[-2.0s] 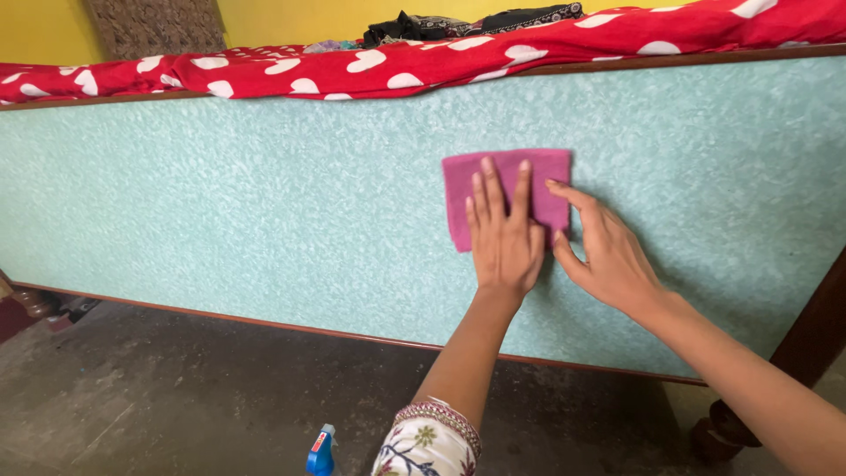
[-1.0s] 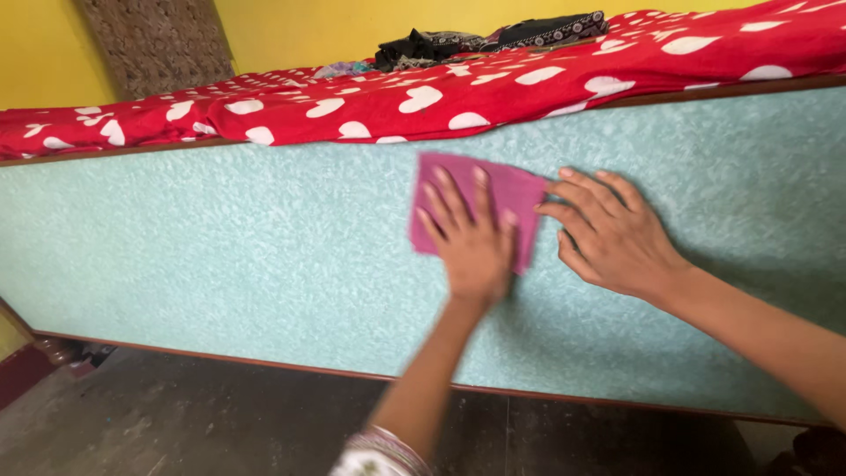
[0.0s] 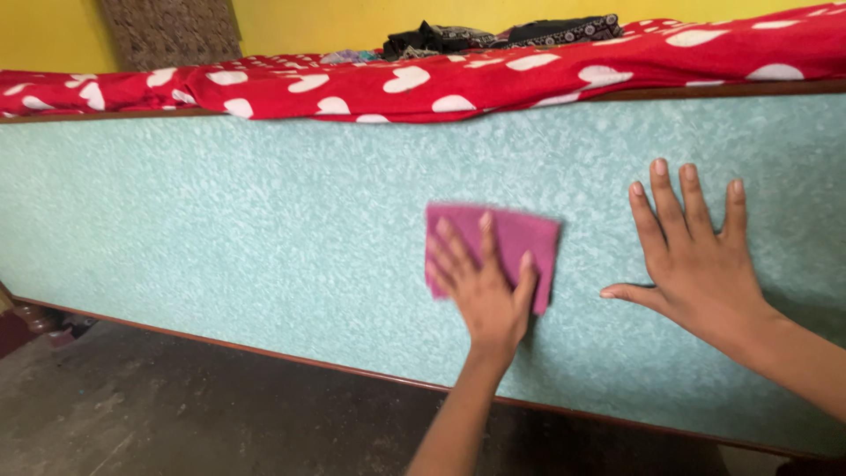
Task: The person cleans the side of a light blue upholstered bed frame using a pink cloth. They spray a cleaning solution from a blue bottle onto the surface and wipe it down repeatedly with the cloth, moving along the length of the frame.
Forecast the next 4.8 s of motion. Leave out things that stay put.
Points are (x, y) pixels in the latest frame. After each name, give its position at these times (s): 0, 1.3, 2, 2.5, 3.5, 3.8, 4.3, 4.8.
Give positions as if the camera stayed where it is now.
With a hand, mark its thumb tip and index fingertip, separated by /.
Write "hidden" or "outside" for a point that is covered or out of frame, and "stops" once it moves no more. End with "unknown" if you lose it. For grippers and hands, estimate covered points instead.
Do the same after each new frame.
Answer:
pink cloth: (492, 255) (424, 191) (324, 169) (266, 245) (356, 182) (406, 303) (481, 211) (379, 215)
left hand: (529, 258)/(483, 217) (476, 179)/(407, 150) (366, 145)/(301, 125) (301, 232)/(250, 218) (398, 175)/(344, 157) (449, 294)/(393, 268) (535, 215)/(481, 175) (427, 199)/(367, 177)

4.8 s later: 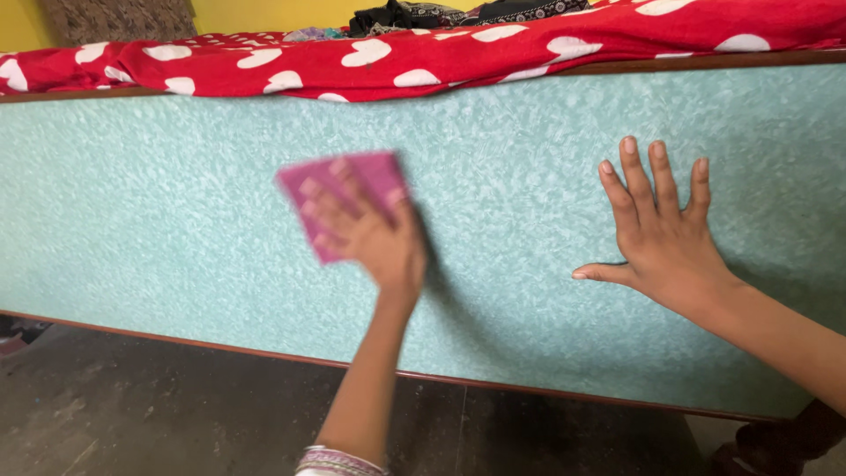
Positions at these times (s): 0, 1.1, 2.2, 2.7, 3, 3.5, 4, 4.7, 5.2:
pink cloth: (348, 205) (446, 333) (371, 241) (380, 336) (418, 284) (330, 318) (461, 344) (466, 342) (384, 288)
left hand: (397, 186)/(332, 166) (478, 336)/(445, 300) (417, 241)/(358, 210) (416, 355)/(382, 309) (442, 313)/(427, 250) (379, 331)/(313, 286) (464, 380)/(477, 323) (484, 371)/(481, 323) (391, 276)/(353, 275)
right hand: (578, 280)/(611, 169) (587, 353)/(556, 297) (613, 387)/(560, 321) (614, 386)/(558, 322) (620, 358)/(559, 322) (618, 348)/(559, 320) stops

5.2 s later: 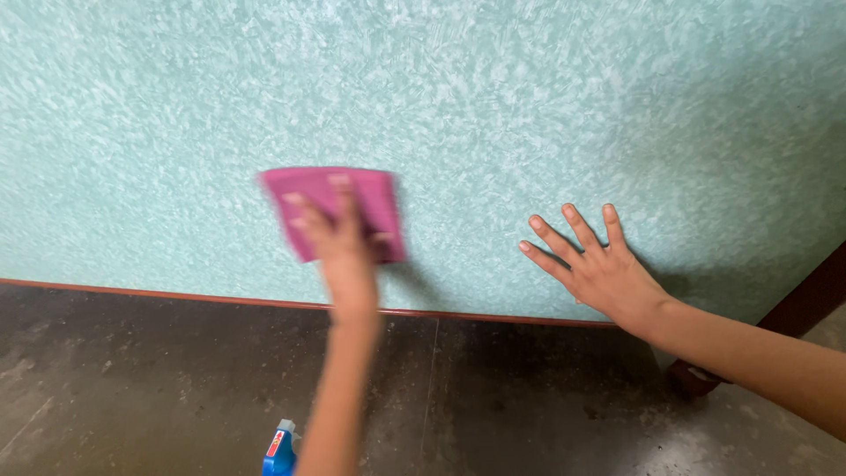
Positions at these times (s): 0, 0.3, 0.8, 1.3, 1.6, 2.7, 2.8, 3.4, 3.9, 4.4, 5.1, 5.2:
pink cloth: (334, 214) (437, 273) (485, 279) (575, 289) (673, 285) (513, 293) (479, 290) (721, 307) (504, 294) (734, 300) (714, 303) (773, 306)
left hand: (339, 197)/(300, 202) (461, 295)/(452, 247) (449, 308)/(418, 235) (446, 302)/(411, 252) (452, 315)/(377, 248) (447, 319)/(353, 296) (434, 319)/(350, 294) (432, 313)/(356, 295) (429, 313)/(353, 299) (433, 318)/(353, 265) (440, 315)/(354, 261) (440, 314)/(354, 261)
right hand: (586, 262)/(525, 242) (584, 286)/(535, 240) (510, 344)/(491, 279) (590, 332)/(563, 292) (656, 323)/(630, 298) (513, 338)/(474, 319) (483, 331)/(443, 310) (718, 364)/(661, 340) (505, 335)/(467, 314) (717, 360)/(668, 331) (708, 340)/(648, 330) (770, 361)/(701, 334)

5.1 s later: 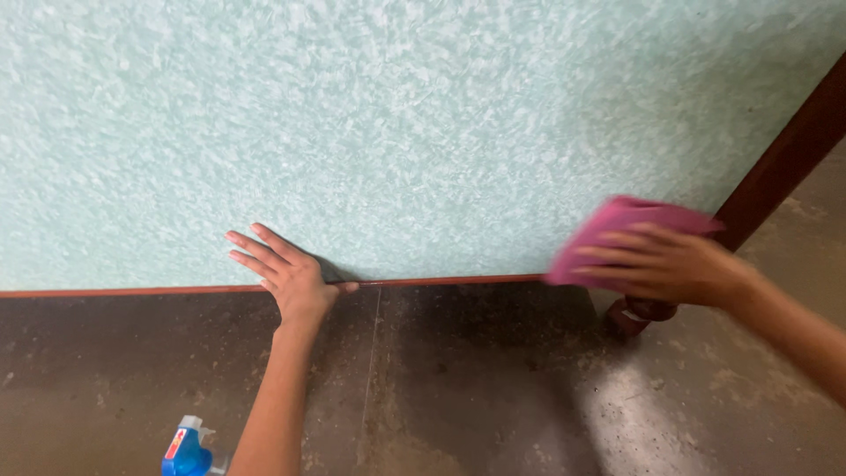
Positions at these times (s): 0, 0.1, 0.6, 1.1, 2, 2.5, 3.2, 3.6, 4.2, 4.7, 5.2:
pink cloth: (632, 243) (686, 241) (387, 249) (658, 228) (413, 251) (397, 251) (157, 263) (371, 264) (251, 263) (154, 269) (382, 270)
left hand: (360, 283)/(250, 233) (360, 282)/(251, 233) (340, 285)/(248, 230) (362, 281)/(254, 232) (428, 291)/(408, 246) (423, 245)/(371, 234) (175, 259)/(121, 252) (390, 247)/(346, 249) (284, 240)/(234, 245) (179, 249)/(129, 257) (417, 257)/(359, 260)
right hand: (629, 281)/(569, 277) (684, 295)/(619, 276) (393, 289)/(350, 266) (643, 267)/(601, 257) (447, 262)/(419, 237) (492, 245)/(469, 211) (489, 241)/(466, 208) (494, 243)/(466, 213) (489, 255)/(468, 213) (488, 259)/(467, 214) (487, 265)/(466, 214)

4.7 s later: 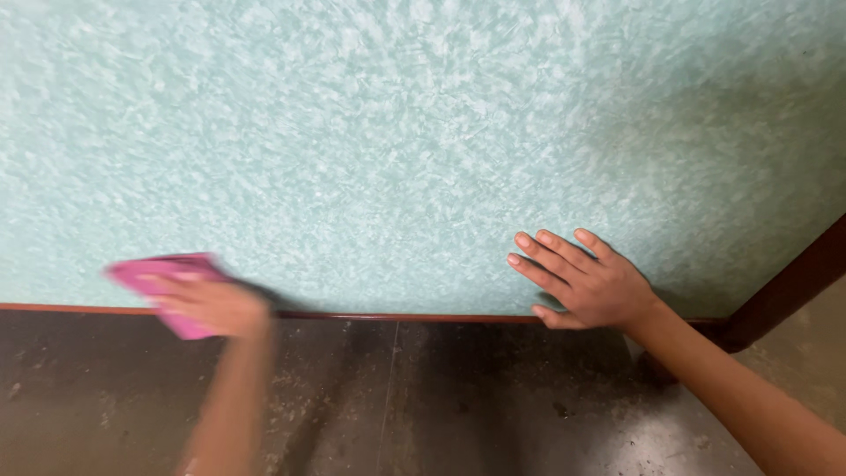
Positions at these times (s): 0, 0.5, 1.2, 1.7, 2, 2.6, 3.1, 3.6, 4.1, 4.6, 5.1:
pink cloth: (174, 291) (415, 309) (161, 271) (475, 291) (486, 290) (599, 276) (511, 282) (532, 287) (595, 284) (489, 264) (601, 283)
left hand: (201, 271)/(150, 278) (453, 298)/(390, 297) (228, 256)/(145, 249) (431, 313)/(440, 279) (394, 300)/(365, 259) (377, 314)/(312, 231) (379, 317)/(314, 237) (380, 315)/(307, 235) (397, 318)/(306, 235) (400, 319)/(307, 235) (406, 283)/(395, 196)
right hand: (531, 306)/(511, 256) (530, 313)/(511, 257) (529, 310)/(510, 257) (482, 341)/(456, 324) (491, 317)/(444, 300) (606, 300)/(544, 296) (565, 297)/(478, 304) (556, 310)/(487, 303) (602, 308)/(548, 306) (485, 317)/(447, 278) (599, 325)/(553, 297)

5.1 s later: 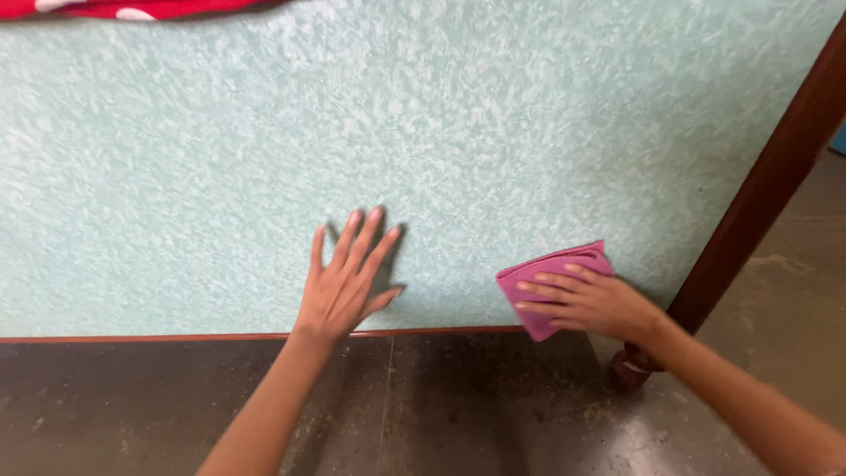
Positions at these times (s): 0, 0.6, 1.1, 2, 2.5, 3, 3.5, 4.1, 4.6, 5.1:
pink cloth: (556, 288) (585, 220) (641, 241) (666, 182) (740, 53) (682, 194) (618, 268) (590, 196) (645, 58) (577, 131)
left hand: (400, 294)/(389, 225) (396, 246)/(397, 185) (516, 208)/(513, 148) (550, 141)/(545, 69) (570, 160)/(538, 78) (571, 165)/(540, 81) (534, 172)/(536, 99) (528, 180)/(526, 105) (448, 174)/(432, 108) (452, 171)/(440, 103)
right hand: (559, 324)/(519, 301) (580, 276)/(536, 235) (612, 292)/(579, 238) (617, 240)/(604, 188) (665, 112)/(661, 51) (655, 233)/(624, 214) (625, 290)/(581, 285) (581, 239)/(533, 209) (581, 127)/(580, 58) (547, 179)/(521, 138)

